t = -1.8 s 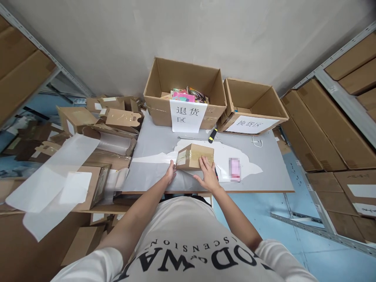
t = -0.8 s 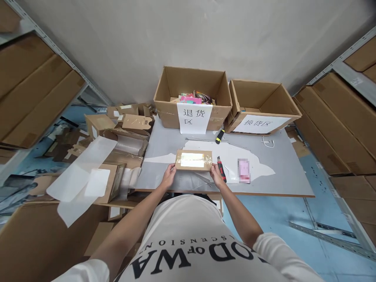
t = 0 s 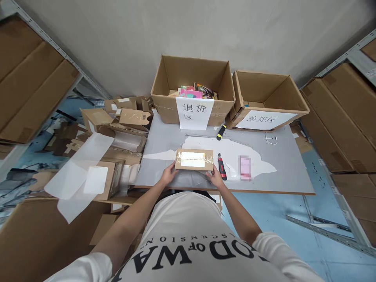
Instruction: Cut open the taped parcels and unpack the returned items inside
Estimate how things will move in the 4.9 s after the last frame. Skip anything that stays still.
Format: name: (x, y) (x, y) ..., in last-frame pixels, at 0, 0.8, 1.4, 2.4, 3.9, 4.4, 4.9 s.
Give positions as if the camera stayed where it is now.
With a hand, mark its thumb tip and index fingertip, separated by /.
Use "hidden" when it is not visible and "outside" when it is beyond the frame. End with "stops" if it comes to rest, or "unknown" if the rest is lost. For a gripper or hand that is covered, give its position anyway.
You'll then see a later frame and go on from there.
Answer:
right hand: (206, 173)/(210, 161) (211, 167)/(210, 162) (210, 166)/(209, 164) (209, 173)/(209, 166) (212, 175)/(212, 166) (210, 174)/(208, 170) (212, 165)/(210, 166)

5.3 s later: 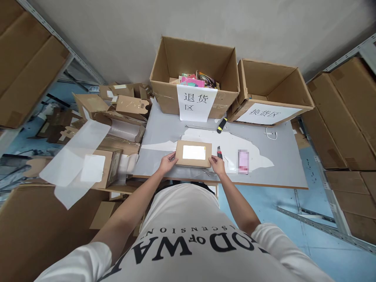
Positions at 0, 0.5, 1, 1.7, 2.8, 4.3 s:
left hand: (180, 159)/(178, 152) (177, 158)/(175, 153) (179, 167)/(178, 161) (176, 158)/(175, 152) (178, 155)/(177, 148) (190, 163)/(190, 152)
right hand: (210, 158)/(209, 156) (212, 159)/(211, 156) (207, 170)/(208, 161) (211, 157)/(209, 157) (212, 154)/(211, 155) unknown

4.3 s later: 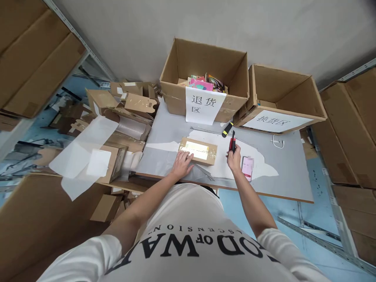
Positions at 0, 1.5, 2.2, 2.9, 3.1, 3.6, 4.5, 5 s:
red and black utility knife: hidden (193, 149) (191, 148) (198, 153) (207, 152) (230, 160) (222, 161) (218, 157)
left hand: (192, 166)/(194, 155) (190, 168)/(193, 156) (191, 169)/(193, 156) (190, 169)/(193, 157) (190, 168)/(193, 156) (192, 167)/(195, 156) (179, 153)/(180, 149) (183, 157)/(177, 148)

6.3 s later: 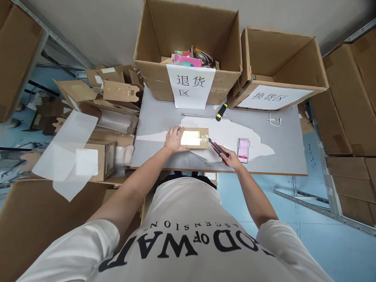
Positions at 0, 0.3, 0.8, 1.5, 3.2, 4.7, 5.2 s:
red and black utility knife: (218, 150) (219, 153) (219, 159) (214, 147) (208, 129) (215, 149) (217, 128)
left hand: (188, 150)/(185, 128) (188, 151)/(186, 128) (188, 151)/(185, 129) (162, 124)/(171, 125) (174, 148)/(178, 150) (169, 112)/(176, 118) (156, 134)/(168, 136)
right hand: (220, 154)/(218, 146) (220, 158)/(219, 149) (221, 163)/(221, 154) (215, 150)/(214, 148) (207, 132)/(209, 130) (216, 151)/(215, 149) (218, 129)/(218, 127)

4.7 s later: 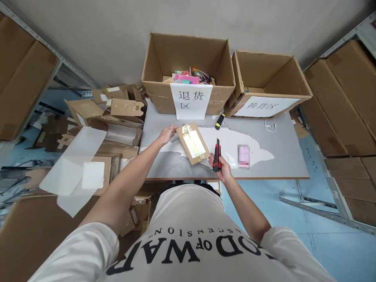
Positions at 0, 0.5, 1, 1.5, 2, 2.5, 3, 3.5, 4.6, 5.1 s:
red and black utility knife: (217, 155) (217, 136) (221, 140) (221, 152) (221, 152) (221, 155) (222, 163) hidden hidden (214, 151)
left hand: (173, 123)/(179, 128) (162, 144)/(172, 145) (181, 154)/(173, 141) (188, 159)/(187, 135) (186, 156)/(185, 134) (186, 156)/(186, 134) (187, 155)/(186, 134) (188, 156)/(186, 135) (189, 166)/(189, 150) (191, 168)/(190, 150)
right hand: (219, 157)/(217, 155) (219, 137)/(218, 135) (220, 140)/(220, 139) (221, 156)/(220, 150) (222, 156)/(220, 151) (223, 160)/(220, 154) (224, 168)/(220, 163) unknown

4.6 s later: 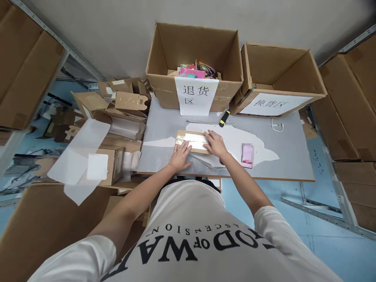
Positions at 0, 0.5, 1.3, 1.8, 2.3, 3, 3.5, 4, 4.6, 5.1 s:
left hand: (191, 163)/(192, 146) (193, 165)/(192, 146) (192, 167)/(192, 147) (189, 160)/(190, 147) (178, 155)/(182, 135) (177, 151)/(181, 135) (188, 150)/(189, 138) (190, 147)/(189, 150) (191, 156)/(186, 138) (187, 156)/(181, 133)
right hand: (205, 144)/(206, 133) (203, 142)/(201, 134) (205, 128)/(207, 130) (207, 126)/(210, 120) (198, 154)/(197, 141) (202, 161)/(195, 155) (200, 153)/(195, 152) unknown

